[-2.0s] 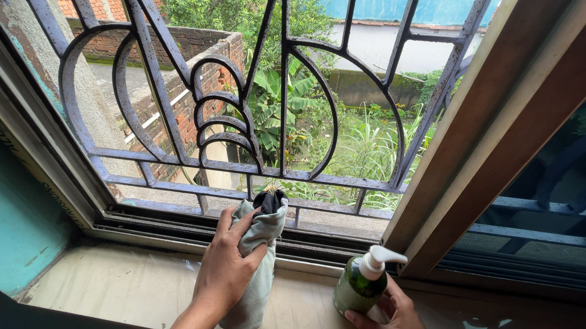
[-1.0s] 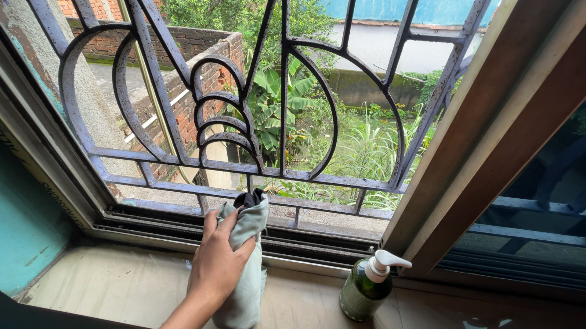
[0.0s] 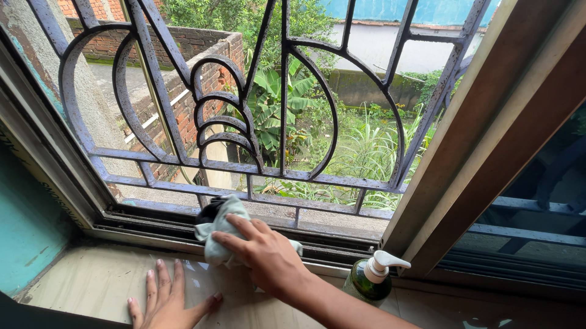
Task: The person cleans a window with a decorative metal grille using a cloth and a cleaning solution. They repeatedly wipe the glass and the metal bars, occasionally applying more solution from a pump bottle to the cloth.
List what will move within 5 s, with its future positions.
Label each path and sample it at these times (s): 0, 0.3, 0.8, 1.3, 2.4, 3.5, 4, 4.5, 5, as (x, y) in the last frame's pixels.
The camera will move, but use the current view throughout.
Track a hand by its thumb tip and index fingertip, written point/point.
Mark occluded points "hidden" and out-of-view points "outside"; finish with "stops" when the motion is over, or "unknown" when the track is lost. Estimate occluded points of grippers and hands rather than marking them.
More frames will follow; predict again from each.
pale green cloth with black trim: (229, 233) (235, 237) (243, 237) (241, 238) (242, 240) (238, 240) (226, 234) (207, 220) (231, 240)
left hand: (219, 298)/(174, 260) (221, 297)/(174, 259) (204, 255)/(195, 209) (202, 263)/(209, 221) (203, 266)/(188, 211) (201, 271)/(186, 211) (192, 206)/(218, 219) (168, 217)/(164, 212) (191, 246)/(196, 242)
right hand: (248, 258)/(215, 232) (256, 269)/(226, 247) (273, 252)/(231, 235) (272, 256)/(232, 239) (264, 254)/(234, 242) (259, 256)/(234, 242) (255, 249)/(215, 218) (228, 216)/(268, 161) (236, 225)/(255, 192)

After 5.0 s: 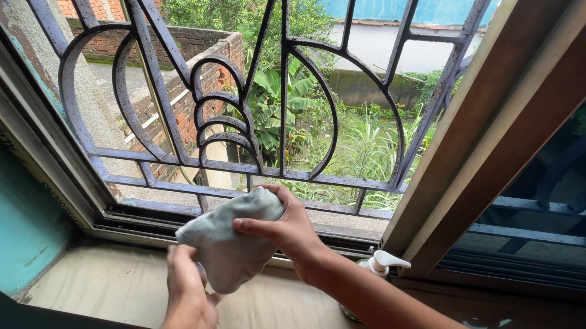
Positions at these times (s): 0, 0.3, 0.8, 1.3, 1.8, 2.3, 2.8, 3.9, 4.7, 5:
pale green cloth with black trim: (231, 239) (227, 251) (228, 258) (127, 212) (196, 225) (185, 228) (121, 225) (148, 183) (173, 146) (190, 175)
left hand: (191, 245)/(195, 241) (177, 224)/(216, 223) (188, 226)/(220, 223) (143, 194)/(78, 181) (209, 234)/(200, 196) (197, 231)/(182, 189) (137, 218)/(108, 183) (160, 180)/(124, 153) (191, 140)/(146, 132) (213, 168)/(168, 145)
right hand: (235, 224)/(254, 191) (231, 230)/(236, 203) (254, 211)/(239, 226) (272, 254)/(268, 222) (283, 264)/(267, 223) (283, 263)/(266, 223) (283, 263)/(267, 224) (264, 228)/(256, 210) (289, 123)/(314, 67) (299, 123)/(329, 76)

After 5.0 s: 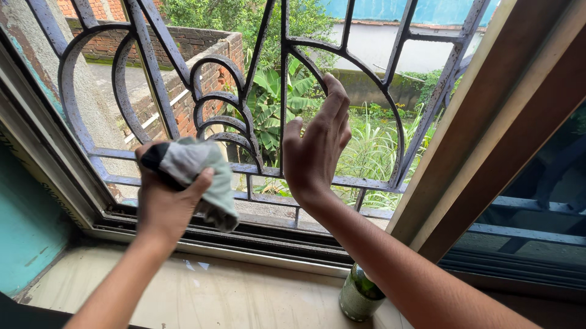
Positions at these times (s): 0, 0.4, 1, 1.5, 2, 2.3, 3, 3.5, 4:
pale green cloth with black trim: (192, 175) (270, 130) (253, 127) (234, 150) (256, 125) (276, 157) (278, 147) (276, 149) (262, 126)
left hand: (215, 169)/(171, 146) (283, 159)/(269, 104) (270, 153)/(243, 107) (237, 179)/(235, 133) (267, 142)/(288, 118) (280, 185)/(272, 133) (293, 164)/(271, 124) (283, 180)/(283, 134) (276, 155)/(261, 110)
right hand: (300, 123)/(330, 77) (323, 140)/(337, 97) (339, 142)/(346, 91) (338, 142)/(344, 95) (340, 141)/(338, 97) stops

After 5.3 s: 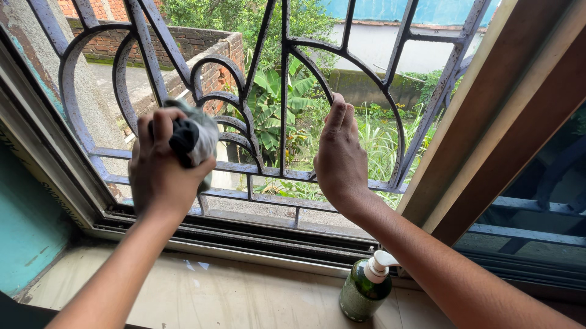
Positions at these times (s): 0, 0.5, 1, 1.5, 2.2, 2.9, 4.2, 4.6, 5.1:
pale green cloth with black trim: (192, 140) (199, 98) (198, 132) (238, 140) (251, 141) (277, 138) (220, 176) (244, 180) (242, 185)
left hand: (210, 156)/(175, 120) (227, 114)/(179, 82) (218, 128)/(164, 108) (255, 170)/(227, 129) (266, 170)/(244, 131) (281, 171)/(285, 127) (233, 195)/(205, 162) (258, 187)/(227, 160) (257, 183)/(228, 159)

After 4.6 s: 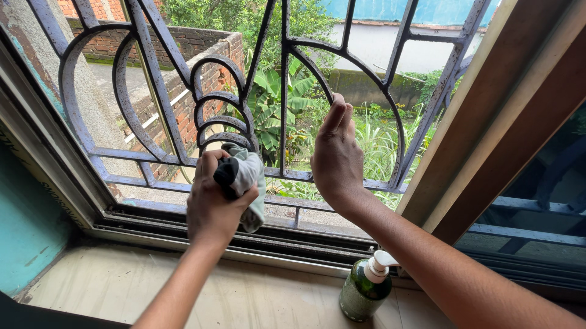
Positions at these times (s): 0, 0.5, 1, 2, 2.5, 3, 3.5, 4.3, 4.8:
pale green cloth with black trim: (243, 181) (240, 186) (171, 165) (189, 145) (175, 141) (182, 177) (184, 148) (148, 129) (121, 134)
left hand: (257, 188)/(226, 160) (256, 184)/(227, 160) (160, 142)/(155, 143) (200, 168)/(192, 136) (192, 156)/(161, 124) (190, 196)/(172, 162) (192, 163)/(182, 141) (163, 151)/(139, 120) (139, 149)/(101, 124)
right hand: (329, 140)/(340, 96) (330, 141)/(340, 97) (331, 137)/(340, 96) (300, 211)/(275, 170) (303, 214)/(273, 174) (302, 218)/(275, 172) (299, 225)/(274, 172) stops

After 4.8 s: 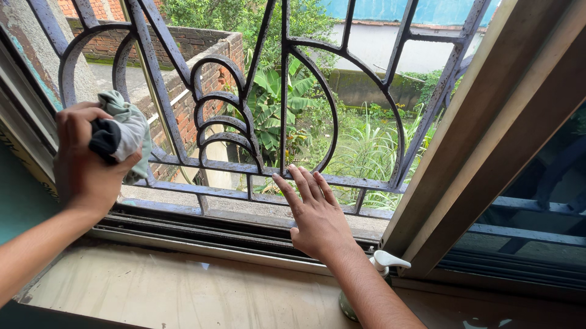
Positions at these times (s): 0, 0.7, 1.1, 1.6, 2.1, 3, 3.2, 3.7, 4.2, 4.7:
pale green cloth with black trim: (123, 134) (120, 164) (214, 189) (242, 190) (198, 203) (179, 195) (193, 190) (225, 169) (248, 211) (250, 146)
left hand: (140, 149)/(102, 124) (128, 152)/(87, 145) (224, 179)/(201, 168) (258, 188)/(233, 168) (191, 188)/(186, 192) (176, 177)/(169, 183) (190, 174)/(185, 176) (242, 191)/(211, 156) (245, 229)/(247, 201) (252, 170)/(248, 142)

